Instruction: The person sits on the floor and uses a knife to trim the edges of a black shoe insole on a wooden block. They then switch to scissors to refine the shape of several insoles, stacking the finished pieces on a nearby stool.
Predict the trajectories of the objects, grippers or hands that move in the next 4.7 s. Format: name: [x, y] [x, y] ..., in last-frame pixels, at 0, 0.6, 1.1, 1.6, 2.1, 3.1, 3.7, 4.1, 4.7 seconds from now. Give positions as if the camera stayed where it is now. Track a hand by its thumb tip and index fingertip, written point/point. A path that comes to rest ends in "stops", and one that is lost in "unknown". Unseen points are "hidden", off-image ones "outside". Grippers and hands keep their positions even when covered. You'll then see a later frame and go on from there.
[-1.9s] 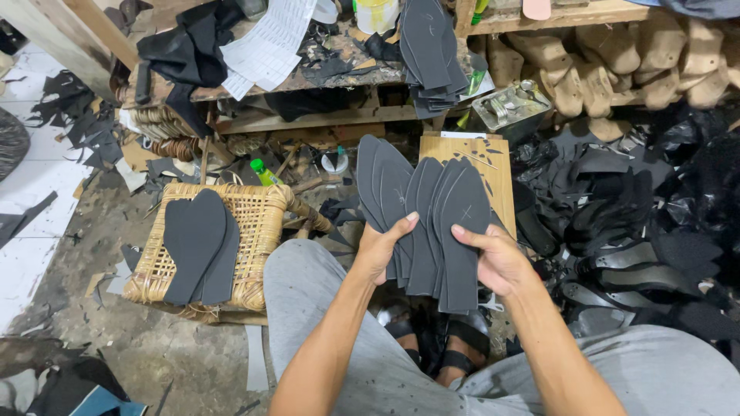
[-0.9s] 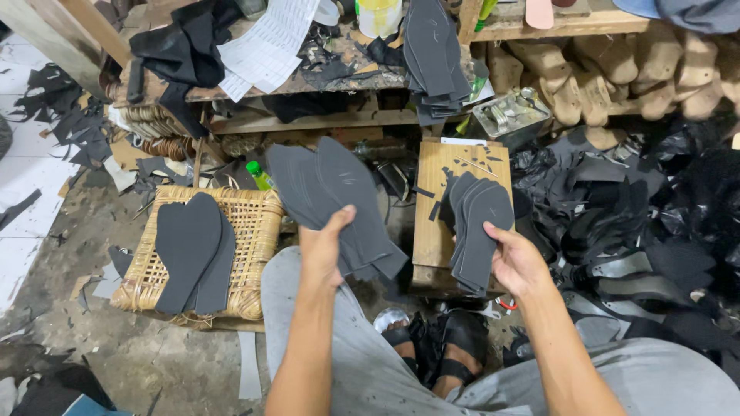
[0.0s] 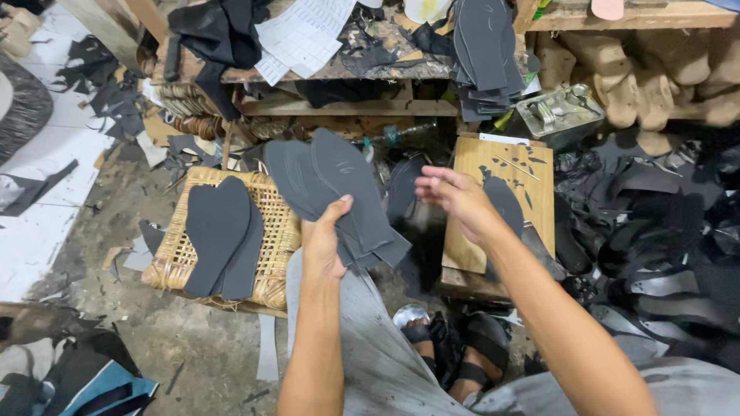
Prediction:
fanned bunch of black insoles: [324, 199] [464, 241] [437, 232] [333, 203] [385, 209] [443, 230] [443, 226] [426, 226] [433, 235]
black insoles marked with a number: [353, 191] [532, 217] [498, 224] [458, 164] [487, 216] [522, 179] stops
black insoles marked with a circle: hidden hidden hidden hidden hidden [490, 205] [469, 217] [497, 208] [480, 216]
left hand: [350, 202]/[341, 183] [446, 238]/[444, 214] [410, 219]/[428, 201] [358, 203]/[368, 177] [396, 209]/[381, 185] [445, 232]/[446, 210] [440, 229]/[441, 207] [428, 213]/[437, 215] [423, 206]/[442, 211]
right hand: [432, 182]/[427, 169] [524, 221]/[518, 209] [500, 227]/[495, 215] [454, 165]/[456, 156] [492, 219]/[497, 200] [493, 221]/[494, 202] [474, 226]/[471, 207] [504, 214]/[507, 193] [507, 214]/[483, 212]

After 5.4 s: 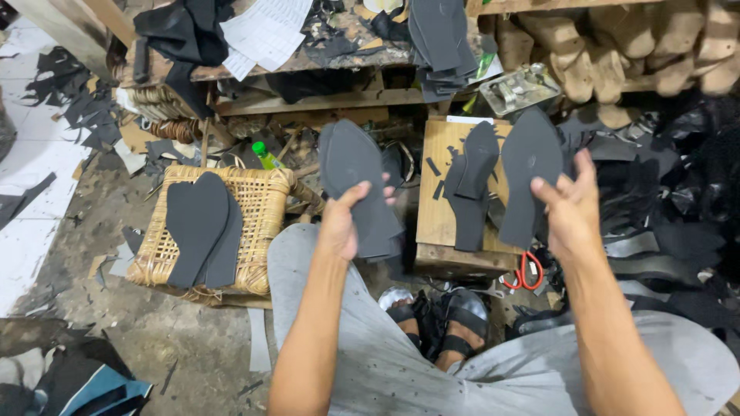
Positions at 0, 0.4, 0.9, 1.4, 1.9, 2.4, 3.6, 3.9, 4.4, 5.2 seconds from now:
black insoles marked with a circle: [530, 173] [537, 181] [537, 186] [537, 186] [502, 191] [399, 180] [411, 169] [407, 169] [420, 179] [424, 183]
single black insole: [465, 210] [465, 210] [465, 210] [465, 210] [479, 194] [478, 185] hidden hidden hidden hidden
left hand: [365, 187]/[372, 174] [357, 177]/[358, 172] [370, 177]/[352, 186] [474, 168]/[459, 145] [471, 195]/[464, 191] [374, 165]/[415, 157] [369, 160]/[426, 144] [365, 161]/[417, 142] [377, 173]/[434, 156] [377, 177]/[439, 161]
right hand: [536, 185]/[576, 154] [543, 186]/[552, 170] [544, 189]/[553, 171] [544, 186]/[554, 169] [513, 189]/[514, 175] [451, 230]/[472, 192] [466, 141]/[471, 107] [459, 101]/[465, 94] [425, 245]/[455, 208] [427, 250]/[458, 211]

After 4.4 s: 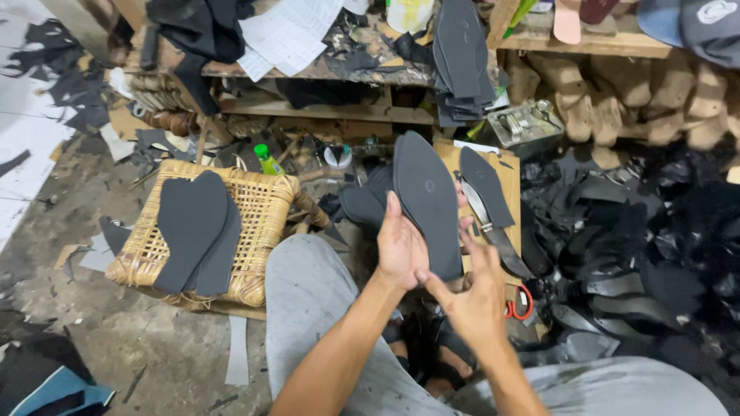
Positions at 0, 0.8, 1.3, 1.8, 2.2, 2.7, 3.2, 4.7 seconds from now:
black insoles marked with a circle: [428, 202] [431, 206] [431, 208] [404, 201] [425, 198] [410, 191] [406, 197] [408, 199]
thin pen refill: hidden hidden hidden hidden hidden [511, 259] [551, 237] [494, 263]
left hand: [386, 192]/[444, 180] [386, 196]/[449, 186] [385, 193]/[452, 187] [359, 183]/[418, 171] [435, 219]/[449, 205] [442, 226]/[439, 212] [442, 224]/[437, 211] [449, 230]/[442, 221]
right hand: [427, 269]/[459, 235] [428, 274]/[461, 237] [431, 274]/[463, 240] [457, 260]/[432, 265] [450, 259]/[441, 267] [516, 247]/[499, 229] [534, 242]/[540, 236] [472, 256]/[461, 255]

